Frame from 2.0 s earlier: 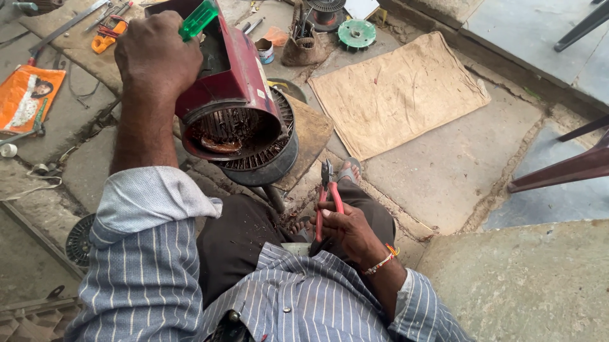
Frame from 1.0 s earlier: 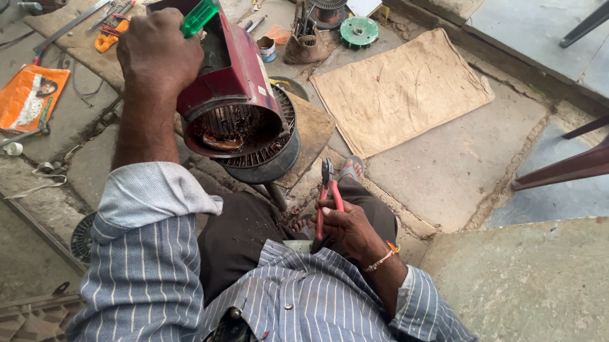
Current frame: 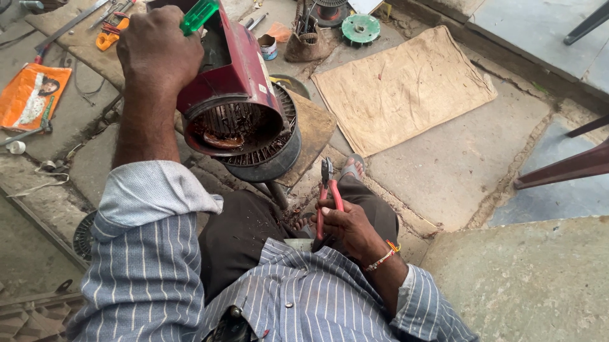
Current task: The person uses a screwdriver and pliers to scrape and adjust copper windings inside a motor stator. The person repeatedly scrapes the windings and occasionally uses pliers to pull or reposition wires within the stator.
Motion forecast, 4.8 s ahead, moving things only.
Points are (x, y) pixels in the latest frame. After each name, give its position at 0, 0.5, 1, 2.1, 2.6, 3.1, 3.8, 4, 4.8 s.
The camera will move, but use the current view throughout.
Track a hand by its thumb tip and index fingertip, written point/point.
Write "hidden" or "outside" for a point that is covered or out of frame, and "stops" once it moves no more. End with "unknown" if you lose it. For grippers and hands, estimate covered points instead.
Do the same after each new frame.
green-handled screwdriver: (196, 18) (196, 18) (195, 18) (193, 17) (192, 16) (188, 16) stops
left hand: (194, 33)/(179, 33) (193, 34)/(180, 36) (194, 35)/(179, 37) (191, 31)/(177, 33) (192, 30)/(176, 31) (188, 28)/(171, 32) (185, 25)/(172, 33) stops

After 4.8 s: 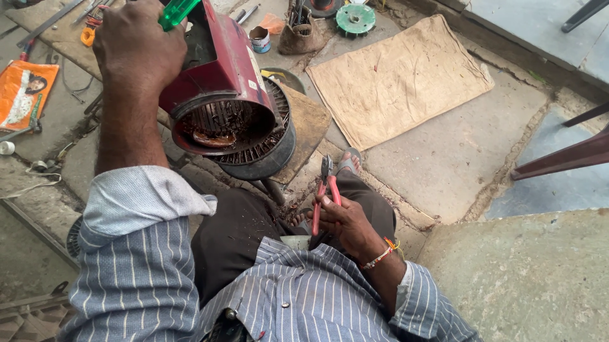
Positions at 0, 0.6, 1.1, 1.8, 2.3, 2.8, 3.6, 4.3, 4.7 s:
red-handled pliers: (326, 184) (327, 184) (327, 185) (328, 184) (333, 179) (350, 169) (348, 165) (341, 173) (340, 174)
left hand: (175, 24)/(163, 30) (173, 18)/(159, 10) (174, 22)/(159, 18) (174, 21)/(163, 20) (180, 24)/(165, 25) (180, 34)/(168, 31) (181, 34)/(169, 42) (185, 36)/(172, 39) (181, 36)/(168, 44)
right hand: (327, 199)/(317, 198) (328, 198)/(317, 198) (328, 198)/(317, 199) (329, 198)/(318, 198) (328, 209)/(322, 194) (342, 212)/(339, 179) (349, 206)/(338, 174) (341, 210)/(331, 182) (343, 201)/(330, 181)

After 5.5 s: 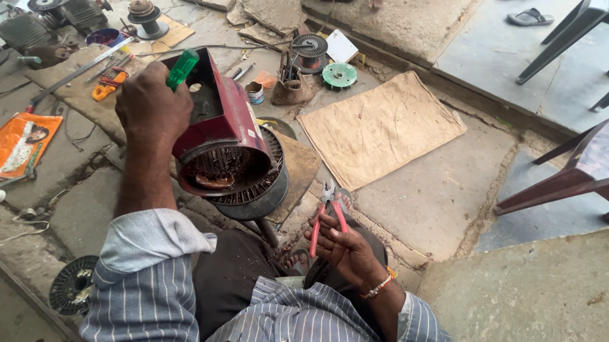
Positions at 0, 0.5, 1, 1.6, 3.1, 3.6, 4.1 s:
red-handled pliers: (328, 207) (328, 208) (322, 211) (325, 219) (292, 170) stops
green-handled screwdriver: (181, 70) (177, 67) (183, 70) (193, 73) (189, 81) (193, 79) (196, 71)
right hand: (334, 231)/(319, 215) (335, 230)/(318, 216) (327, 248)/(313, 218) (320, 249)/(324, 235) (317, 288)/(303, 228) unknown

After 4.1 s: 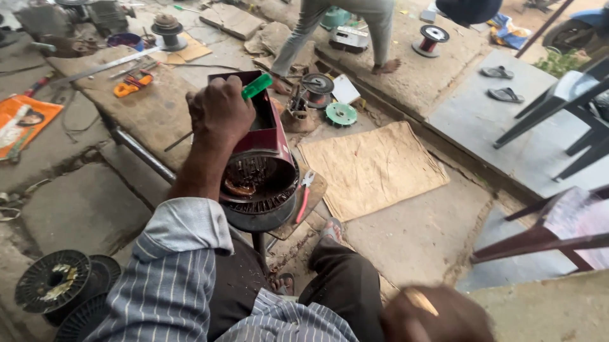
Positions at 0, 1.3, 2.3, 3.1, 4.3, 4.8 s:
green-handled screwdriver: (254, 87) (242, 86) stops
left hand: (245, 96)/(237, 90) (237, 95)/(231, 90) (238, 82)/(229, 88) (239, 83)/(231, 86) (242, 83)/(231, 88) (240, 90)/(231, 90)

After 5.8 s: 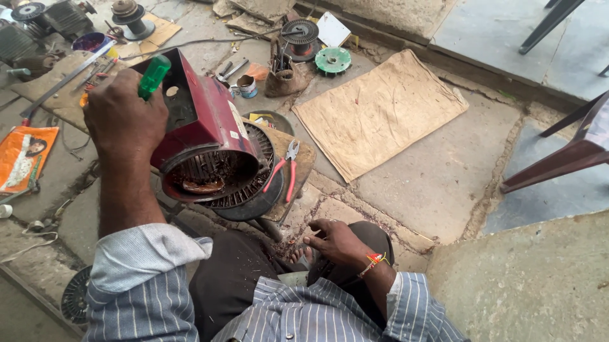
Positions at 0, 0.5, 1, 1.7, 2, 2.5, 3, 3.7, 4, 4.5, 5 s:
right hand: (306, 239)/(310, 225) (327, 222)/(297, 220) (339, 207)/(301, 214) (332, 211)/(300, 218) (334, 210)/(300, 218) (341, 205)/(303, 216) (344, 203)/(305, 214) stops

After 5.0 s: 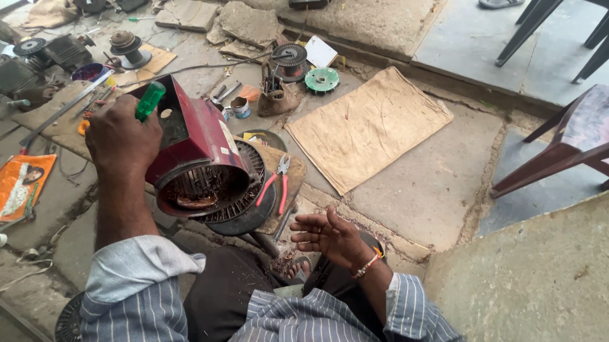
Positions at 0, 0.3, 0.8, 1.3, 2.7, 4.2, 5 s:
green-handled screwdriver: (148, 102) (148, 103) (148, 100) (143, 99) (141, 95) (209, 167) (284, 254)
left hand: (151, 110)/(140, 112) (150, 109)/(140, 112) (151, 107)/(140, 110) (146, 101)/(137, 110) (145, 98)/(134, 107) (196, 151)/(177, 146) (274, 263)/(262, 236)
right hand: (332, 205)/(297, 219) (332, 205)/(297, 219) (330, 205)/(295, 219) (328, 207)/(295, 219) (339, 199)/(296, 210) (310, 217)/(288, 222) (288, 266)/(288, 268)

